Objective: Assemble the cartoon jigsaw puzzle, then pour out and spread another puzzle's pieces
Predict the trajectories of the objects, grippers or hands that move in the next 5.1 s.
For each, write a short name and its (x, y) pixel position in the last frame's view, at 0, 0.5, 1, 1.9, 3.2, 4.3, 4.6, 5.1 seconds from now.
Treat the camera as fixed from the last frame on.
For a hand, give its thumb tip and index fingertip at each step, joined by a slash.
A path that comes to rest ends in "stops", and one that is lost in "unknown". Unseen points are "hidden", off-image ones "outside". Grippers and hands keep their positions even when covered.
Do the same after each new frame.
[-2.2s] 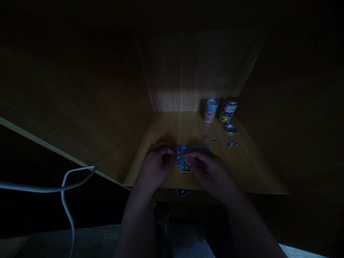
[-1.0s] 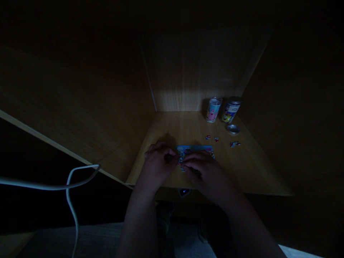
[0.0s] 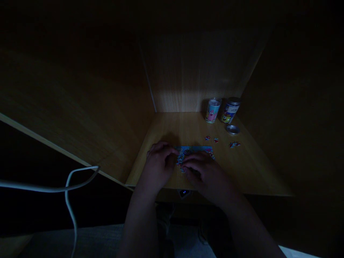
red and white jigsaw piece: (207, 138) hidden hidden hidden (214, 148) (190, 163) (195, 157) (195, 170)
left hand: (171, 155)/(180, 155) (170, 155)/(179, 155) (166, 154)/(175, 153) (165, 152)/(173, 152) (163, 154)/(170, 156) (190, 168)/(193, 159) (185, 164)/(185, 161) (171, 152)/(172, 154)
right hand: (185, 169)/(181, 171) (207, 152)/(207, 137) (217, 151)/(212, 146) (221, 149)/(222, 147) (219, 146)/(215, 145) (194, 159)/(200, 159) (197, 155)/(200, 153) (193, 180)/(194, 172)

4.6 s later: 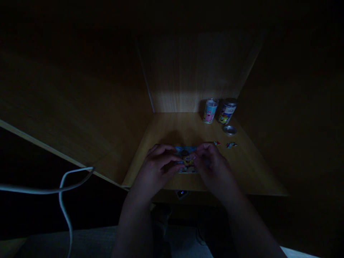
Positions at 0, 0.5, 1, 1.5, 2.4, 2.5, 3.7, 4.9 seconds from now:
red and white jigsaw piece: (192, 158) (192, 170) (192, 166) (184, 169) (174, 164) stops
left hand: (181, 165)/(182, 162) (168, 153)/(169, 154) (169, 153)/(169, 153) (186, 178)/(189, 164) (176, 170)/(172, 162) (176, 172)/(172, 163) (172, 166)/(173, 164) (160, 153)/(163, 152)
right hand: (194, 156)/(197, 154) (190, 180)/(191, 172) (192, 167)/(192, 170) (185, 165)/(188, 170) (184, 166)/(184, 170) (184, 166)/(184, 170) (183, 168)/(182, 171) (219, 149)/(217, 142)

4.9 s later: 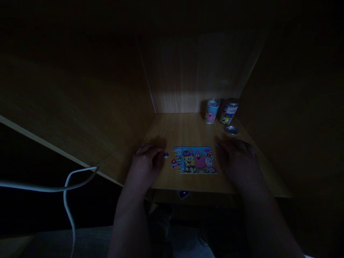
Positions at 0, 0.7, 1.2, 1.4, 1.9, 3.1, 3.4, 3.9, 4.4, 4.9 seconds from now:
red and blue jigsaw piece: hidden hidden (216, 150) (213, 151) (194, 161) (185, 168) (178, 169) stops
left hand: (161, 154)/(165, 152) (161, 153)/(164, 153) (161, 154)/(164, 154) (160, 153)/(164, 153) (175, 162)/(178, 158) (186, 174)/(187, 168) (179, 174)/(180, 169) (177, 173)/(179, 170) (178, 172)/(183, 172) (160, 156)/(165, 153)
right hand: (221, 150)/(219, 142) (218, 151)/(221, 153) (217, 151)/(220, 153) (215, 152)/(217, 154) (198, 160)/(195, 158) (188, 165)/(186, 155) (188, 165)/(186, 157) (187, 167)/(183, 163) (188, 165)/(184, 164) (233, 150)/(231, 147)

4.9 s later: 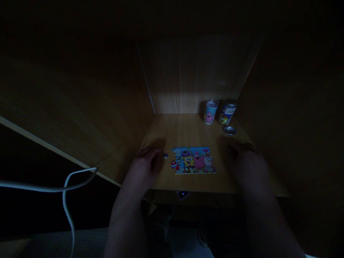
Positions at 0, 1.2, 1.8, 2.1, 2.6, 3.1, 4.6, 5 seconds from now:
dark blue corner jigsaw piece: (166, 156) (167, 160) (173, 170) (174, 169) (174, 170) (175, 170) (179, 168) hidden
light blue corner jigsaw piece: hidden hidden hidden hidden hidden hidden (227, 154) (222, 145)
left hand: (159, 156)/(164, 154) (164, 162)/(166, 161) (171, 172)/(173, 170) (172, 173)/(175, 170) (172, 173)/(174, 173) (172, 171)/(175, 173) (183, 167)/(182, 171) (183, 161)/(184, 156)
right hand: (232, 150)/(229, 148) (226, 149)/(228, 150) (226, 150)/(228, 150) (227, 149)/(228, 150) (226, 149)/(227, 149) (226, 149)/(228, 150) (229, 155)/(230, 158) (222, 148)/(221, 144)

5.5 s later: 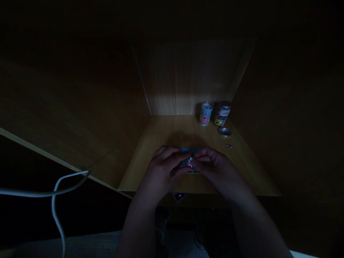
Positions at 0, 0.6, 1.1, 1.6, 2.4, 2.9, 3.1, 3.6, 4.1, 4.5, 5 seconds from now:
light blue corner jigsaw piece: (190, 162) (182, 157) (166, 149) (173, 151) stops
small multicolored jigsaw piece: (229, 145) (229, 145) hidden hidden (221, 147) (220, 148) (219, 148) (218, 148) hidden hidden hidden
left hand: (189, 168)/(191, 156) (184, 165)/(186, 156) (168, 154)/(168, 150) (174, 157)/(174, 152) (166, 154)/(174, 155) (166, 157)/(176, 156) (164, 158)/(177, 156) (166, 158)/(177, 157) (164, 156)/(173, 154) stops
right hand: (191, 162)/(195, 160) (183, 157)/(191, 158) (228, 147)/(228, 146) (226, 148)/(227, 150) (225, 148)/(226, 150) (224, 148)/(226, 148) (223, 148)/(225, 149) (223, 148)/(225, 150) (221, 148)/(222, 149) (221, 149)/(223, 151) (222, 149)/(225, 153)

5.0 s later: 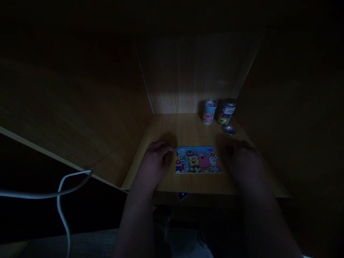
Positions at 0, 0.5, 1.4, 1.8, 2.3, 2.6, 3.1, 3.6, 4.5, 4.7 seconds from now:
small multicolored jigsaw piece: hidden (220, 145) (185, 155) (186, 153) (173, 153) (177, 156) stops
left hand: (168, 153)/(176, 153) (171, 152)/(177, 152) (186, 161)/(189, 154) (186, 161)/(188, 154) (174, 156)/(175, 153) (176, 162)/(179, 157) (169, 160)/(179, 164) (170, 161)/(180, 163) (163, 157)/(172, 159) (164, 159)/(173, 162)
right hand: (227, 147)/(229, 152) (221, 146)/(220, 146) (189, 156)/(188, 152) (188, 156)/(188, 155) (191, 153)/(190, 153) (190, 155)/(187, 156) (192, 159)/(186, 162) (191, 161)/(186, 165) (224, 148)/(217, 148) (219, 151)/(212, 152)

